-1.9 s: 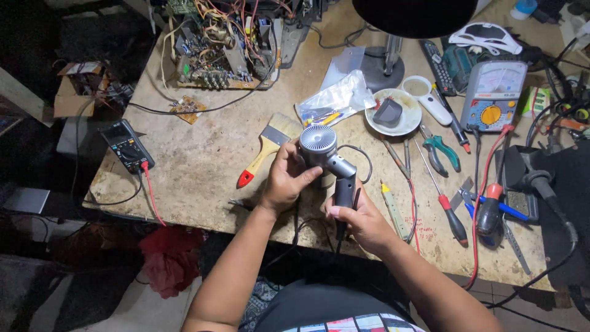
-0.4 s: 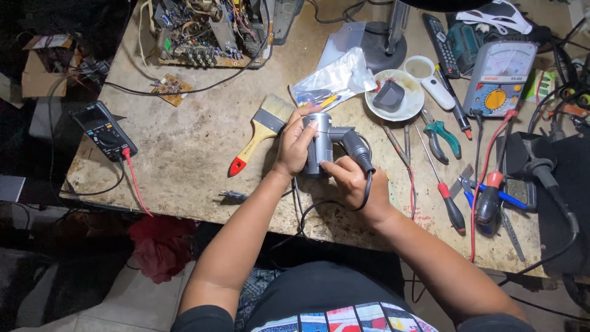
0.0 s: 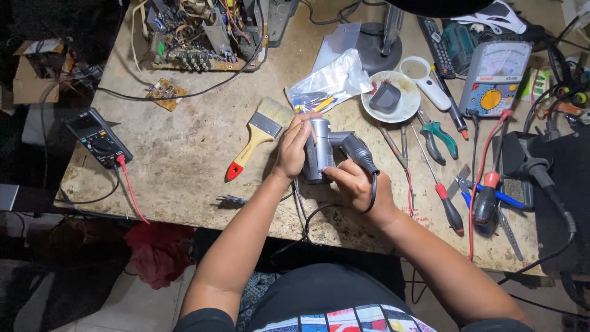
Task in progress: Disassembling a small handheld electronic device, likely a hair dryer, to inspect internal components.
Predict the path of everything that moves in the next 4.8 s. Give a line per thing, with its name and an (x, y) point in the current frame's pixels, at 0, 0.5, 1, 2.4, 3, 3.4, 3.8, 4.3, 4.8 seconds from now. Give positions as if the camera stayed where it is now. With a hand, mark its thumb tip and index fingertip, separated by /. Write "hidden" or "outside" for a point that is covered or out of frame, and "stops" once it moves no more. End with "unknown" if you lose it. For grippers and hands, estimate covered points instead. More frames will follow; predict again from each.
grey folding hair dryer with cord: (323, 149) (327, 154) (336, 161) (344, 183) (337, 177) (332, 179) (329, 171) (319, 172) (320, 167)
thin black pry tool: hidden hidden hidden hidden (389, 182) (372, 166) (367, 152) (339, 146) (343, 140)
left hand: (305, 120)/(321, 135) (338, 159)/(316, 154) (348, 180)/(328, 177) (353, 207)/(334, 156) (339, 164)/(325, 149) (328, 161)/(336, 168) (318, 160)/(327, 162) (311, 151)/(323, 152) (315, 136)/(325, 145)
right hand: (339, 176)/(328, 173) (370, 196)/(368, 191) (360, 184)/(364, 160) (363, 216)/(372, 183) (373, 182)/(364, 171) (356, 169)/(351, 159) (349, 159)/(346, 147) (328, 152)/(324, 149) (334, 147)/(326, 142)

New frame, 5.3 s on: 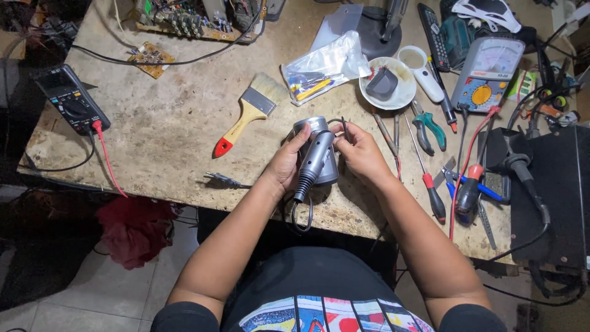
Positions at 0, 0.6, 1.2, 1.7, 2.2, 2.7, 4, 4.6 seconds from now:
grey folding hair dryer with cord: (316, 152) (309, 146) (317, 149) (317, 156) (317, 156) (317, 156) (309, 138) (312, 147)
thin black pry tool: (345, 129) (345, 144) (373, 125) (357, 115) (357, 117) (358, 119) (346, 170) (346, 186)
left hand: (320, 117)/(323, 125) (295, 121)/(306, 129) (307, 174)/(293, 153) (328, 192)/(307, 165) (325, 191)/(306, 164) (327, 191)/(309, 162) (313, 150)/(325, 153) (300, 148)/(317, 145)
right hand: (335, 139)/(329, 125) (340, 149)/(333, 143) (351, 137)/(347, 125) (331, 127)/(331, 114) (331, 128)/(331, 115) (332, 130)/(332, 119) (315, 180)/(339, 151) (316, 186)/(344, 163)

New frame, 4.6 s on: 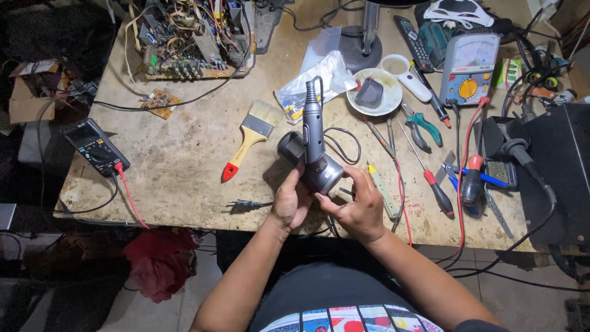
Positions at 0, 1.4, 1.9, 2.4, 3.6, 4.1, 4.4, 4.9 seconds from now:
grey folding hair dryer with cord: (311, 160) (306, 163) (313, 169) (317, 167) (330, 165) (329, 164) (317, 160) (315, 155)
thin black pry tool: (347, 192) hidden (356, 163) (362, 170) hidden (373, 131) stops
left hand: (300, 162)/(316, 158) (306, 151)/(293, 154) (325, 164)/(304, 163) (330, 168)/(307, 164) (343, 164)/(322, 144) (346, 158)/(327, 140) (322, 143)/(326, 150) (305, 136)/(325, 137)
right hand: (319, 195)/(342, 170) (321, 192)/(335, 170) (327, 169)/(330, 161) (332, 173)/(335, 167) (348, 151)/(342, 135) (351, 138)/(351, 146) (372, 139)/(382, 131) (384, 144)/(378, 135)

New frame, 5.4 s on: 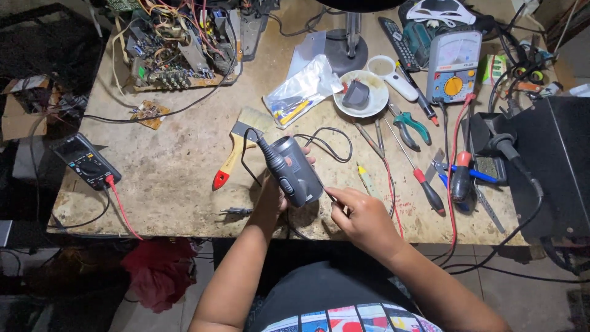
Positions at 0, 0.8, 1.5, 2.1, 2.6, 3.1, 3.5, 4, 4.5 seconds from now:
grey folding hair dryer with cord: (295, 172) (300, 179) (316, 185) (316, 178) (309, 177) (309, 174) (315, 219) (313, 236) (311, 227)
thin black pry tool: (334, 198) (331, 191) (338, 188) (336, 179) (332, 169) (329, 170) (330, 196) (324, 211) (330, 206)
left hand: (289, 157)/(298, 146) (300, 173)/(294, 147) (335, 203)/(323, 163) (336, 192)/(322, 157) (326, 194)/(315, 157) (318, 194)/(318, 148) (314, 202)/(324, 185) (315, 226)/(315, 205) (303, 234)/(308, 196)
right hand: (334, 205)/(324, 192) (329, 194)/(323, 183) (341, 185)/(337, 192) (337, 177)/(334, 178) (331, 169)/(331, 168) (329, 169)/(327, 171) (333, 196)/(330, 195) (329, 222)/(326, 210) (327, 216)/(328, 203)

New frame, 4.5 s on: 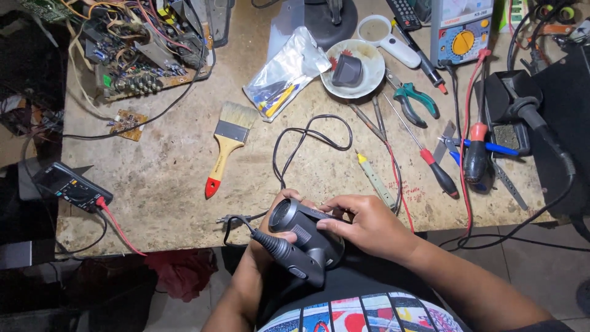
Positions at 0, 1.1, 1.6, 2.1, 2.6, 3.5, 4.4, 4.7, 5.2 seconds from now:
grey folding hair dryer with cord: (306, 236) (304, 192) (288, 199) (285, 184) (289, 181) (288, 195) (306, 195) stops
left hand: (299, 245)/(301, 199) (297, 194)/(299, 178) (280, 202)/(278, 188) (295, 184)/(278, 171) (301, 180)/(285, 174) (296, 192)/(289, 185) (311, 186)/(294, 158) (309, 184)/(294, 158) (306, 185)/(288, 173)
right hand: (322, 223)/(322, 207) (315, 190)/(310, 186) (297, 196)/(306, 172) (301, 180)/(302, 169) (311, 177)/(306, 175) (316, 178)/(310, 173) (330, 177)/(328, 169) (317, 172)/(320, 173) (322, 170)/(318, 172)

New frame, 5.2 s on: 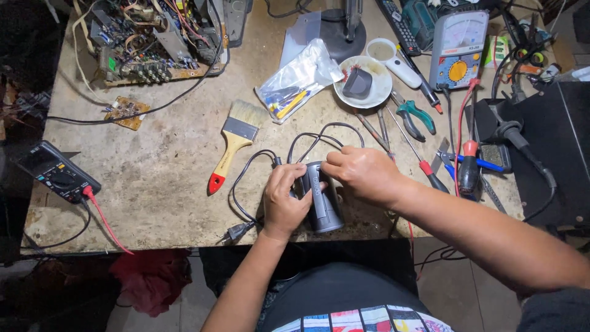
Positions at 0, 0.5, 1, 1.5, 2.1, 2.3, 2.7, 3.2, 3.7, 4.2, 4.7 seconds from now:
left hand: (322, 185)/(305, 171) (311, 185)/(305, 170) (320, 185)/(304, 169) (311, 185)/(311, 172) (310, 181)/(309, 169) (310, 182)/(309, 169) (311, 183)/(307, 169) (312, 185)/(307, 169) (310, 185)/(305, 168) (310, 185)/(301, 155) (313, 184)/(302, 154)
right hand: (339, 170)/(335, 172) (336, 179)/(330, 174) (335, 168)/(337, 170) (333, 172)/(326, 167) (330, 172)/(324, 171) (331, 170)/(325, 166) (331, 173)/(322, 162) (324, 164)/(320, 161) (328, 163)/(324, 161) (328, 159)/(326, 162) (328, 154)/(327, 156)

